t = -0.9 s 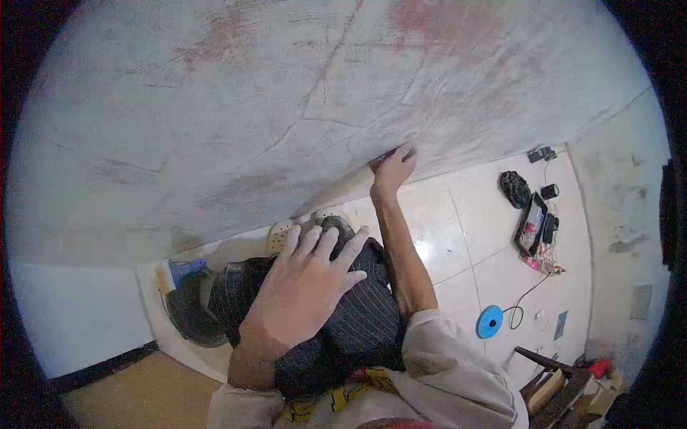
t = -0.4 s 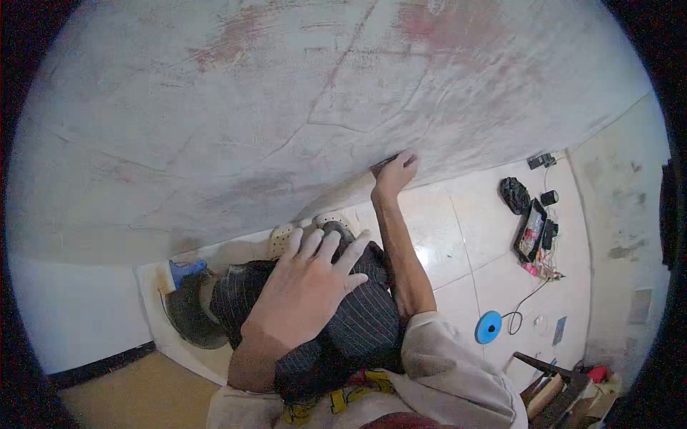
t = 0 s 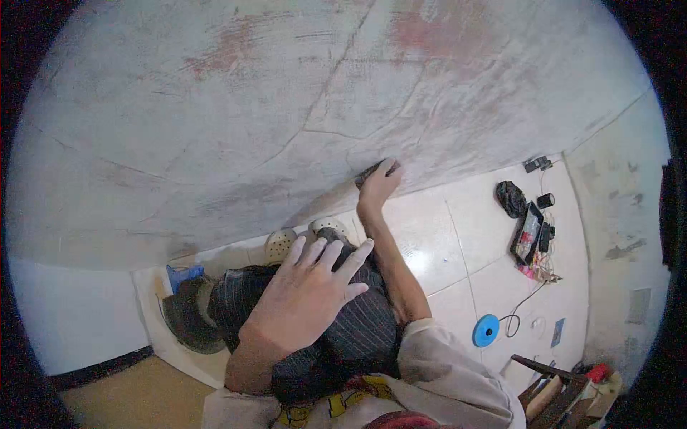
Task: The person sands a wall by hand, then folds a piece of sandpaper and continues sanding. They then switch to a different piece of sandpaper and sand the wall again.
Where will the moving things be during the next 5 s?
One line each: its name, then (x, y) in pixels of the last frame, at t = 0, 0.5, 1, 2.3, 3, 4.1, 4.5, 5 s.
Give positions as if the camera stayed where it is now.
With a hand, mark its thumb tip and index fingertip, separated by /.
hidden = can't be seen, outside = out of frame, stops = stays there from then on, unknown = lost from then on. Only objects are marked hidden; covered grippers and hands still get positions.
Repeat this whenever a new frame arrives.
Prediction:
folded piece of sandpaper: (369, 173) (371, 171) (383, 170) (325, 206) (286, 198) (115, 243) (118, 211) (138, 193)
left hand: (364, 282)/(363, 238) (368, 280)/(367, 236) (365, 282)/(368, 235) (345, 231)/(309, 159) (279, 213)/(294, 205) (125, 234)/(127, 237) (133, 190)/(123, 199) (143, 185)/(131, 193)
right hand: (395, 153)/(393, 154) (399, 152)/(391, 155) (403, 152)/(397, 152) (313, 182)/(317, 177) (283, 191)/(291, 198) (279, 216)/(273, 218) (295, 209)/(292, 212) (285, 208)/(278, 201)

